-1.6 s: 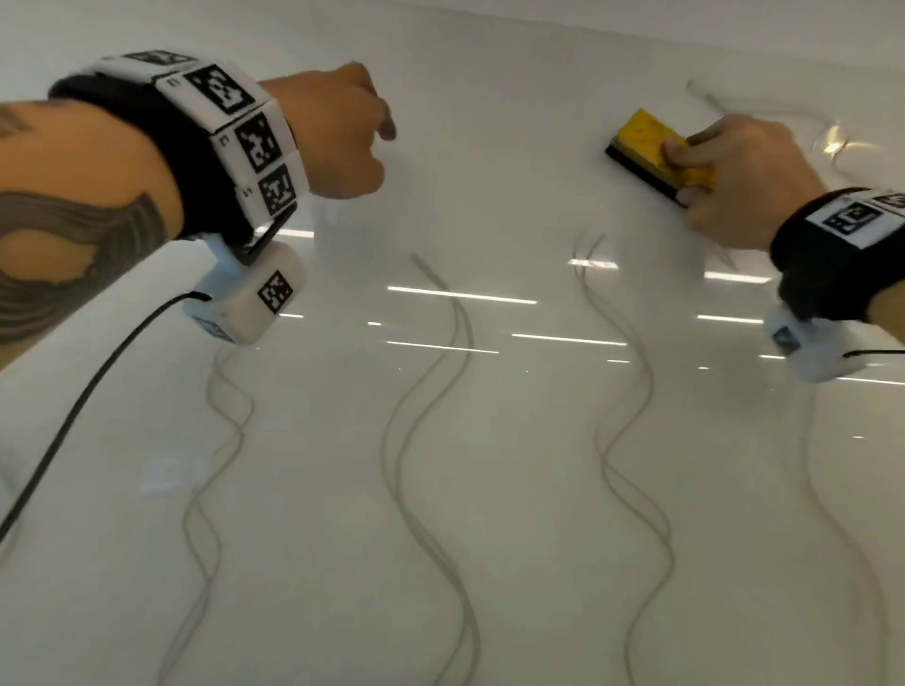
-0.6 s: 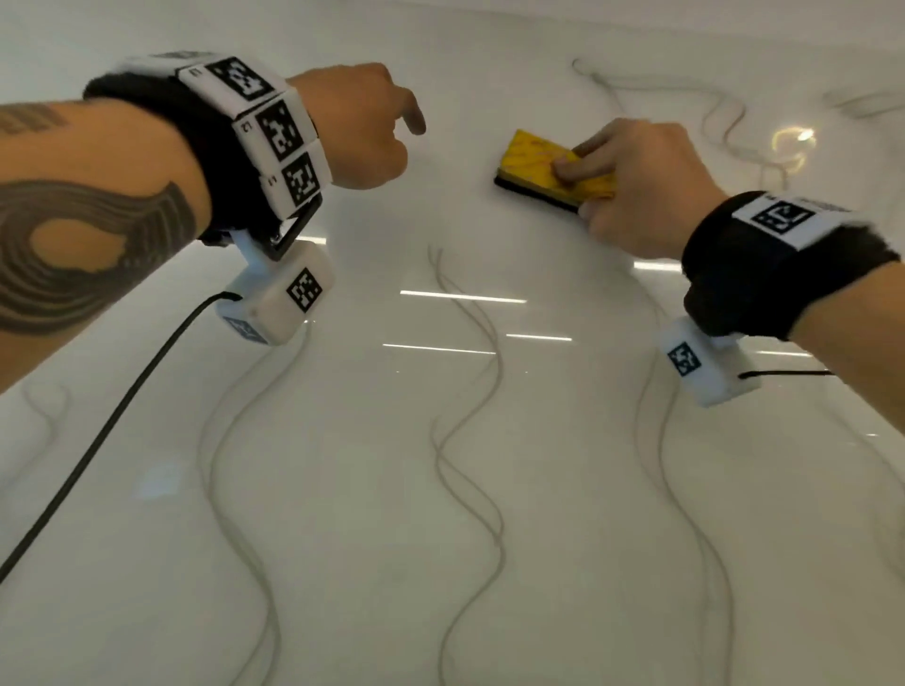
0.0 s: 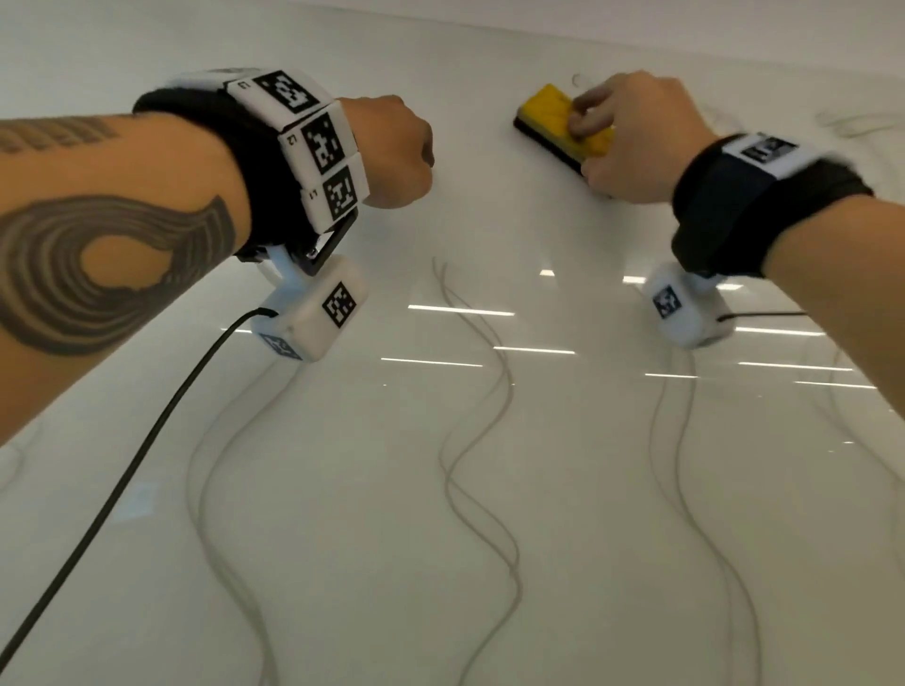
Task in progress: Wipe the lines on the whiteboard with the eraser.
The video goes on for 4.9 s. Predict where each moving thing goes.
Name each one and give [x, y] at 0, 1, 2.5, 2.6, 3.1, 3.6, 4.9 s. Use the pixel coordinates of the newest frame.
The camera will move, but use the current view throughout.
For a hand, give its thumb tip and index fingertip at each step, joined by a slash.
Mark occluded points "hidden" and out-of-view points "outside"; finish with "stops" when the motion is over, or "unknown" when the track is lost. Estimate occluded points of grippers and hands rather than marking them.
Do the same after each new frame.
yellow whiteboard eraser: [563, 127] [640, 110] [739, 223] [795, 226] [856, 206] outside [839, 155]
left hand: [408, 158]/[419, 147] [474, 153]/[453, 121] [550, 193]/[542, 153] [550, 199]/[545, 156] [552, 201]/[547, 151] [545, 201]/[533, 153] [681, 211]/[687, 164]
right hand: [602, 163]/[581, 134] [664, 143]/[657, 105] [771, 258]/[736, 218] [823, 253]/[793, 211] [886, 242]/[859, 201] outside [867, 176]/[849, 150]

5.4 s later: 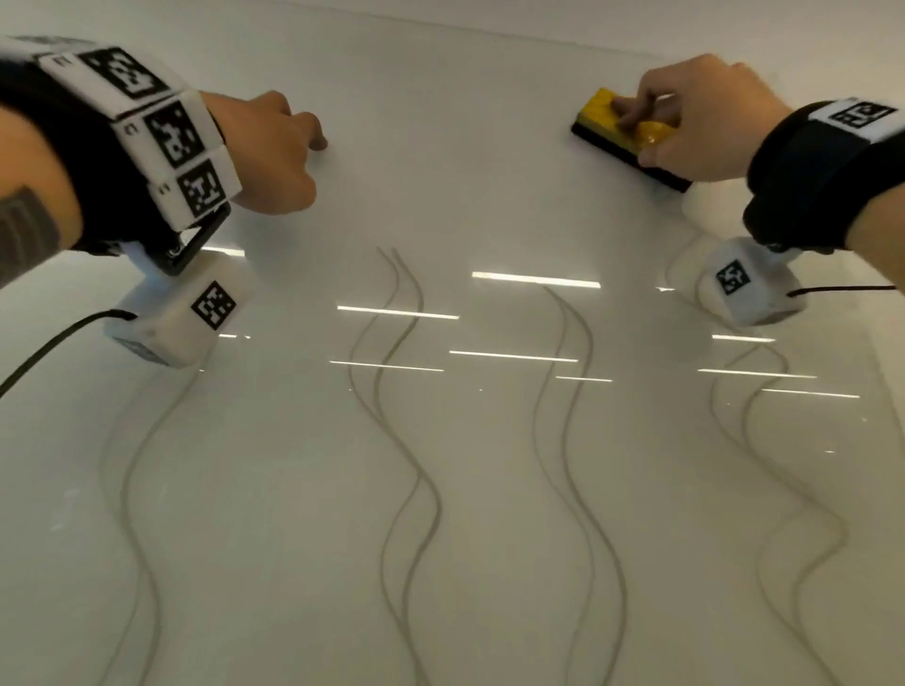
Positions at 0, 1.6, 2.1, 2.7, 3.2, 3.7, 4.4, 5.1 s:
yellow whiteboard eraser: [629, 137] hidden hidden [738, 382] [830, 427] [823, 499] [711, 565] [503, 447]

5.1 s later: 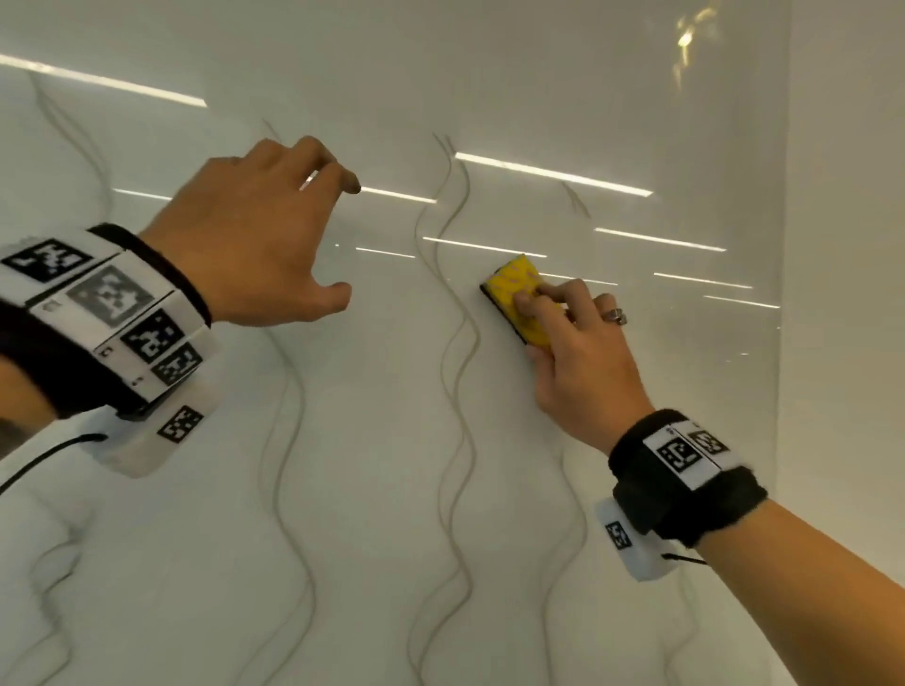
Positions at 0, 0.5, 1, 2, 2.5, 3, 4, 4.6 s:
yellow whiteboard eraser: [522, 301] [462, 278] [399, 218] [430, 408] [403, 290] [317, 207] [274, 118] [87, 280]
left hand: [350, 292]/[346, 190] [228, 421]/[226, 238] [224, 418]/[230, 244] [228, 406]/[226, 229] [105, 398]/[98, 206] outside outside outside
right hand: [543, 353]/[528, 309] [494, 328]/[468, 286] [442, 263]/[407, 225] [456, 441]/[433, 409] [427, 337]/[411, 296] [352, 254]/[324, 209] [301, 181]/[280, 135] [150, 326]/[92, 288]

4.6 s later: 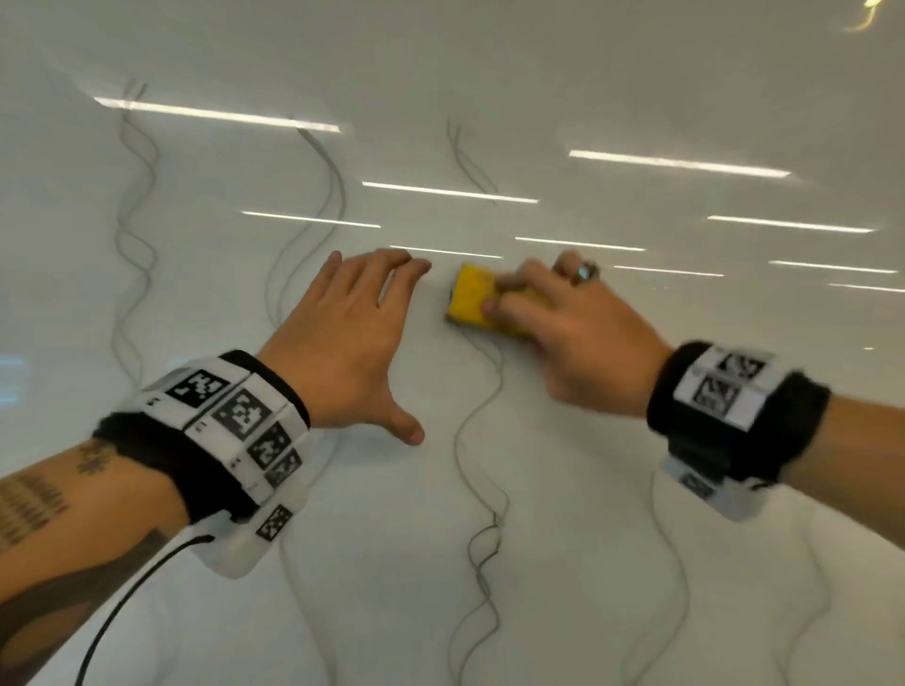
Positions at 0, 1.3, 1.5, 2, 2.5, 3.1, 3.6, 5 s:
yellow whiteboard eraser: [495, 303] [491, 104] [445, 344] [453, 442] [356, 432] [321, 236] [335, 179] [182, 269]
left hand: [426, 444]/[421, 267] [274, 416]/[259, 227] [274, 415]/[259, 226] [275, 416]/[261, 228] [266, 417]/[261, 226] [111, 421]/[80, 251] [102, 424]/[79, 250] [45, 437]/[66, 242]
right hand: [545, 340]/[502, 310] [510, 151]/[502, 108] [483, 384]/[455, 345] [497, 484]/[453, 444] [408, 444]/[356, 432] [375, 275]/[323, 241] [376, 221]/[339, 189] [225, 294]/[183, 274]

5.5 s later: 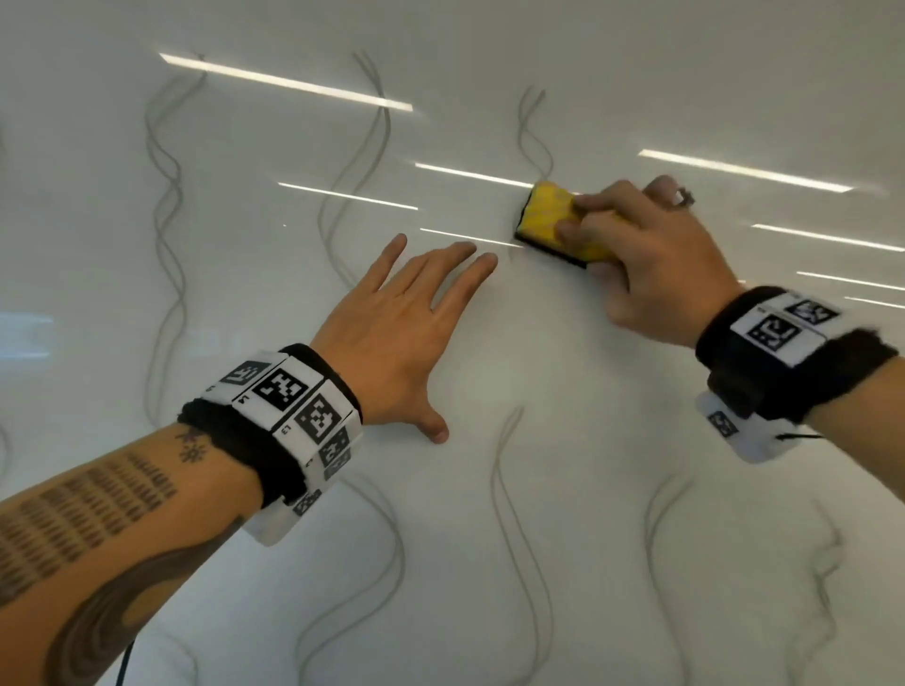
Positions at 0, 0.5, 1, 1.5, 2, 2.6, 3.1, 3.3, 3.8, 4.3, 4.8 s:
yellow whiteboard eraser: [563, 226] [542, 164] [516, 157] [386, 337] [359, 328] [354, 209] [363, 307] [438, 47] [383, 11] [249, 132] [172, 340]
left hand: [453, 441]/[481, 258] [366, 412]/[295, 249] [268, 318]/[289, 264] [226, 298]/[243, 227] [165, 383]/[113, 226] [229, 376]/[124, 225] [232, 370]/[122, 225] [233, 368]/[120, 219] [220, 370]/[119, 219] [88, 406]/[91, 214] [66, 312]/[52, 212]
right hand: [607, 264]/[568, 235] [587, 205]/[549, 170] [559, 199]/[522, 162] [449, 376]/[388, 347] [416, 354]/[356, 329] [410, 245]/[354, 215] [417, 328]/[363, 310] [471, 94]/[450, 50] [407, 65]/[395, 17] [292, 175]/[252, 145] [236, 365]/[169, 348]

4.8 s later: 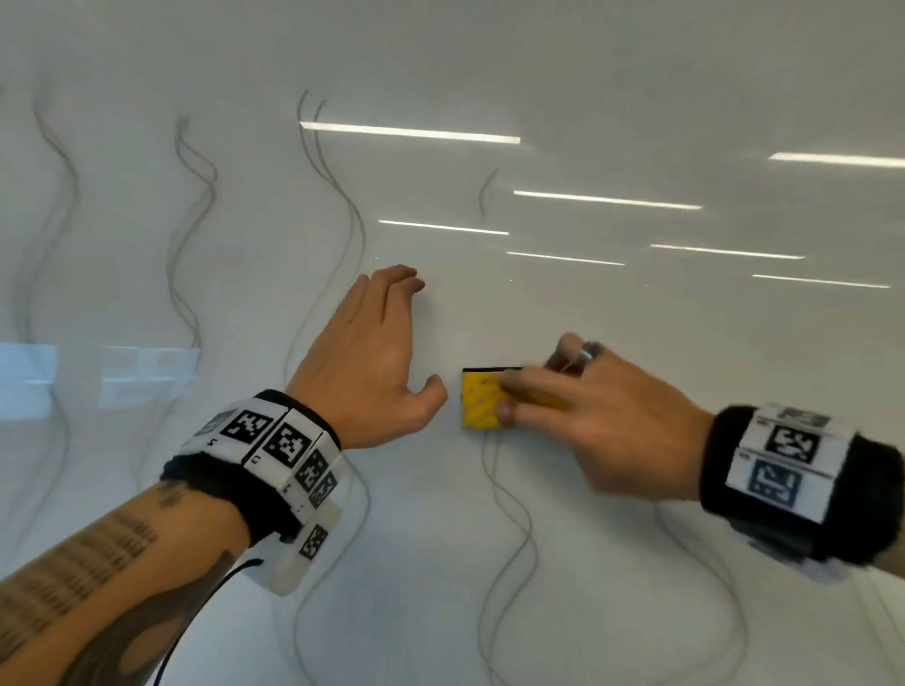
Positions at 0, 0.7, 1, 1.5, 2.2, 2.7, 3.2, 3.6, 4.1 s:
yellow whiteboard eraser: [511, 399] [484, 282] [382, 319] [312, 362] [317, 137] [312, 92] [246, 68] [209, 78] [213, 135]
left hand: [443, 378]/[415, 289] [396, 370]/[398, 277] [297, 382]/[282, 270] [243, 424]/[255, 270] [249, 418]/[248, 265] [249, 416]/[247, 267] [227, 419]/[226, 266] [120, 394]/[118, 244] [98, 395]/[115, 240]
right hand: [575, 423]/[509, 407] [535, 318]/[485, 298] [435, 354]/[382, 326] [354, 388]/[308, 371] [358, 169]/[326, 144] [345, 125]/[324, 94] [279, 101]/[261, 66] [250, 106]/[220, 74] [251, 168]/[224, 145]

